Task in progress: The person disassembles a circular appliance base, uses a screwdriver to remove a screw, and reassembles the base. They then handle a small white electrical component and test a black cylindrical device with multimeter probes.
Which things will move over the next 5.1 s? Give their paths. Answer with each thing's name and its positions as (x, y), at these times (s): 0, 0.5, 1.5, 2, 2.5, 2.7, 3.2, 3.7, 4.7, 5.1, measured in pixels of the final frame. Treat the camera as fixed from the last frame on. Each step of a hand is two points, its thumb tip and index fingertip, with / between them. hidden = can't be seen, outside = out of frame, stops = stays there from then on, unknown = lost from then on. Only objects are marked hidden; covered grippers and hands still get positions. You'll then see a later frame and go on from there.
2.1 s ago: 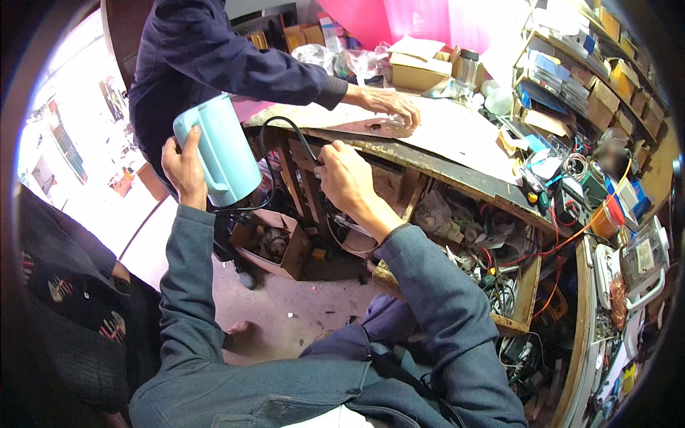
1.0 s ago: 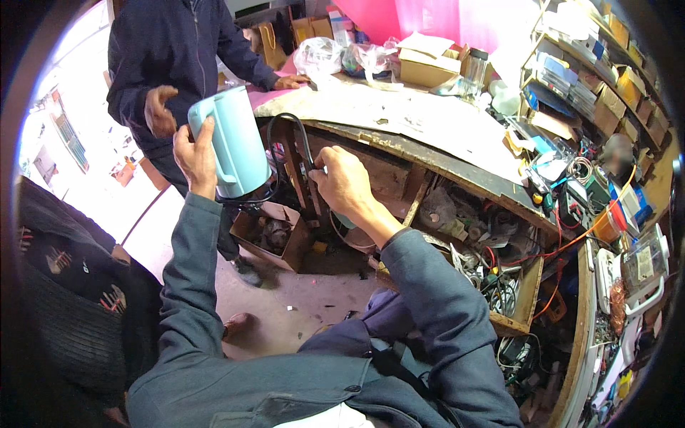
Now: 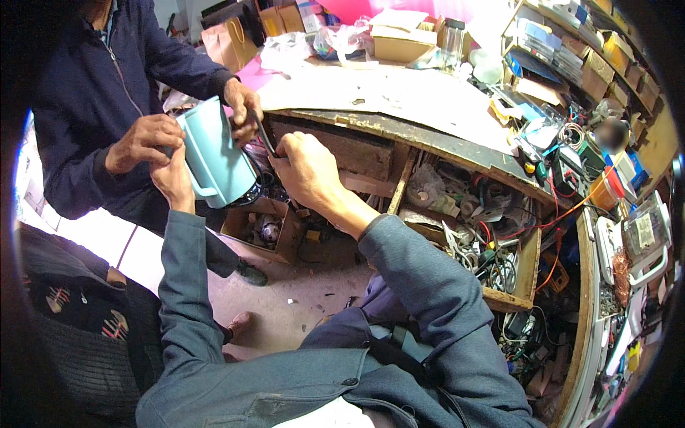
light blue electric kettle with black cord: (215, 153) (184, 138) (236, 47) (236, 47) hidden hidden hidden hidden hidden hidden
white square wall switch: hidden hidden hidden (369, 119) (326, 200) (326, 203) (317, 199) (323, 203) stops
left hand: (182, 141)/(174, 135) (164, 142)/(152, 136) (395, 105)/(392, 93) (357, 126)/(361, 94) (321, 211)/(318, 170) (320, 214)/(318, 174) (303, 192)/(318, 185) (309, 200)/(320, 189) (324, 217)/(304, 179) (329, 219)/(306, 177)
right hand: (276, 161)/(285, 155) (268, 164)/(267, 145) (341, 226)/(344, 222) (348, 195)/(347, 185) (338, 202)/(333, 196) (335, 204)/(331, 195) (339, 191)/(333, 188) (339, 188)/(333, 197) (341, 202)/(332, 186) (339, 210)/(334, 189)

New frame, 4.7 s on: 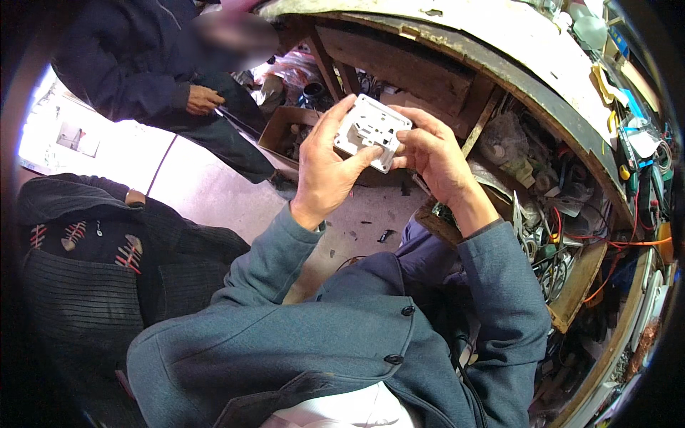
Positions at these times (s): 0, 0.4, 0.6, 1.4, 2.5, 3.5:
left hand: (372, 150)/(351, 97) (377, 153)/(354, 96) (376, 149)/(355, 99) (359, 130)/(368, 119) (362, 129)/(369, 120) (372, 141)/(366, 112)

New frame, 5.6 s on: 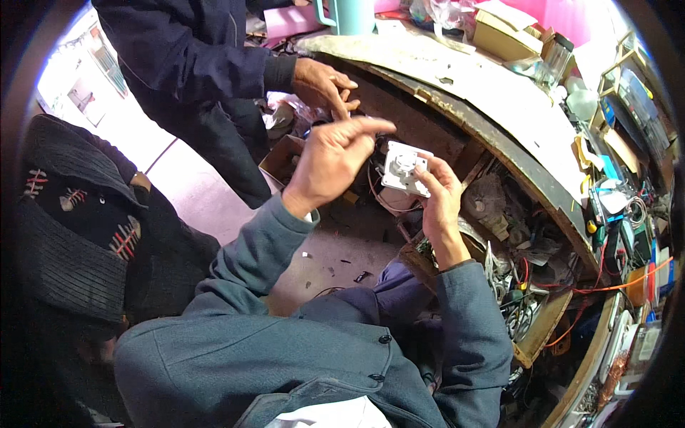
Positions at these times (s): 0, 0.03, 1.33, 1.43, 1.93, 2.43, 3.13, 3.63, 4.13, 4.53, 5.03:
white square wall switch: (407, 168) (408, 170) (400, 180) (400, 180) (394, 181) (396, 176) (405, 174) (404, 178) (402, 181) (399, 182) (407, 173)
small metal screw: hidden hidden hidden hidden hidden (441, 64) (387, 153) (387, 161) (388, 165) (394, 100) (386, 69)
left hand: (368, 136)/(383, 121) (374, 144)/(390, 133) (377, 95)/(381, 74) (406, 90)/(418, 73) (447, 72)/(443, 66) (443, 63)/(438, 68) (384, 145)/(383, 151) (381, 158)/(379, 156) (380, 164)/(379, 159) (385, 98)/(386, 98) (390, 78)/(383, 58)
right hand: (415, 169)/(415, 154) (416, 170)/(416, 155) (408, 174)/(409, 165) (405, 174)/(407, 165) (397, 174)/(400, 166) (402, 170)/(404, 163) (419, 163)/(413, 157) (416, 167)/(411, 161) (411, 170)/(406, 164) (410, 172)/(407, 165) (417, 167)/(419, 157)

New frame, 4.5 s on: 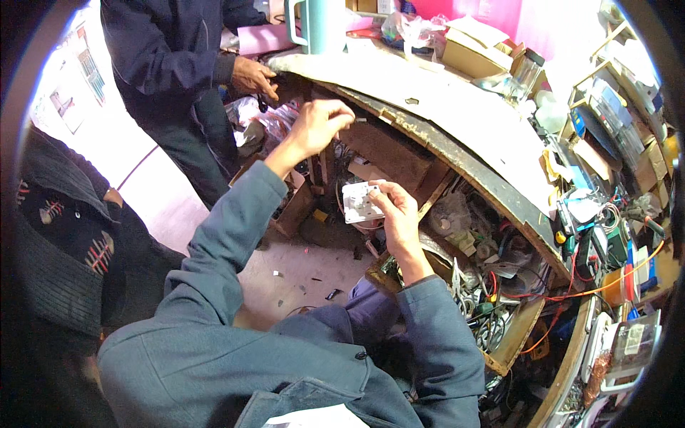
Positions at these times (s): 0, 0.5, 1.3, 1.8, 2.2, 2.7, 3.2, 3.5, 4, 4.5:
white square wall switch: (364, 201) (371, 192) (367, 186) (368, 182) (368, 185) (365, 185) (359, 182) (353, 175) (272, 81) (287, 94)
small metal screw: (360, 120) (353, 88) hidden hidden hidden hidden hidden hidden hidden hidden
left hand: (351, 118)/(352, 118) (357, 97)/(351, 77) (358, 197)/(358, 187) (361, 197)/(358, 186) (361, 199)/(358, 188) (359, 197)/(355, 187) (350, 193)/(349, 186) (338, 178)/(340, 174) (247, 94)/(262, 92) (270, 99)/(281, 98)
right hand: (374, 191)/(371, 184) (381, 186)/(384, 176) (365, 199)/(394, 165) (370, 201)/(390, 167) (372, 203)/(389, 167) (368, 204)/(385, 167) (376, 203)/(376, 175) (369, 204)/(369, 180) (365, 211)/(363, 200) (362, 221)/(360, 214)

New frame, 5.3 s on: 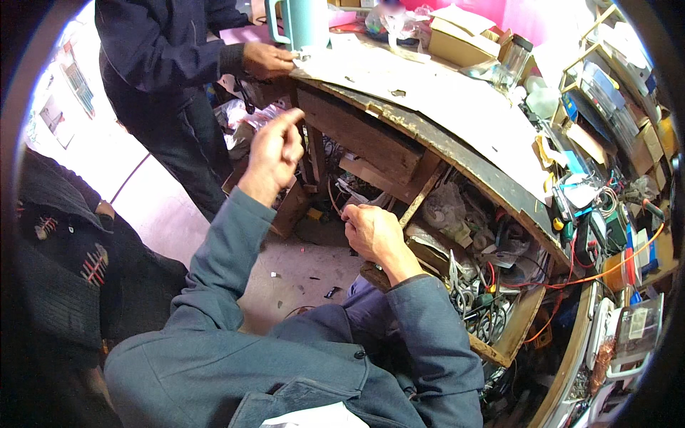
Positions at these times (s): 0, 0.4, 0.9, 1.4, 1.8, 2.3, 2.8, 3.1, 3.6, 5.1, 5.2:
left hand: (292, 114)/(295, 122) (350, 159)/(352, 156) (272, 119)/(270, 114) (374, 217)/(371, 198) (382, 229)/(379, 213) (393, 230)/(386, 212) (397, 228)/(389, 220) (370, 248)/(367, 241) (374, 276)/(374, 268) (354, 290)/(359, 282) (355, 290)/(359, 282)
right hand: (350, 225)/(350, 217) (353, 225)/(353, 219) (354, 225)/(353, 220) (357, 229)/(363, 226) (366, 247)/(371, 241) (379, 241)/(380, 236) (388, 234)/(394, 226) (375, 233)/(381, 228) (372, 233)/(379, 227) (359, 237)/(372, 237) (357, 237)/(370, 236)

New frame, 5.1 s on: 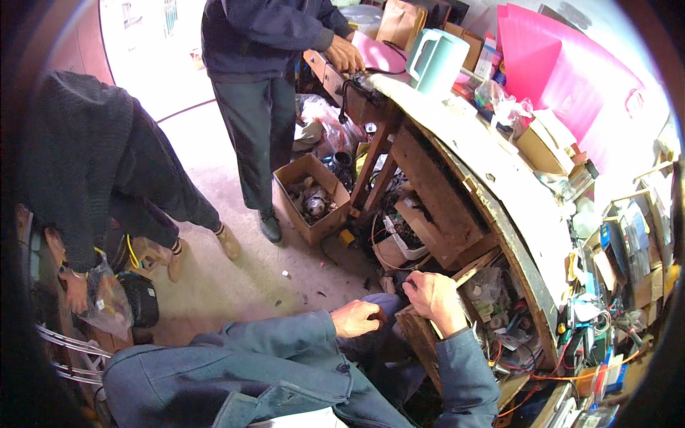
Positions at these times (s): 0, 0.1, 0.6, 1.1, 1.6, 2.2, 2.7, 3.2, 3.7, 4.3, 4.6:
left hand: (379, 325)/(383, 320) (380, 325)/(384, 319) (385, 310)/(385, 310) (391, 301)/(374, 306) (391, 304)/(374, 307) (386, 299)/(377, 298) (377, 302)/(368, 299) (378, 288)/(359, 291) (320, 242)/(309, 227) (367, 224)/(362, 195) (431, 288)/(437, 279)
right hand: (405, 282)/(413, 285) (404, 281)/(412, 284) (411, 281)/(416, 279) (414, 279)/(419, 278) (415, 278)/(420, 278) (415, 279)/(419, 278) (411, 282)/(416, 280) (407, 278)/(409, 269) (367, 246)/(364, 231) (492, 199)/(493, 167) (533, 244)/(532, 227)

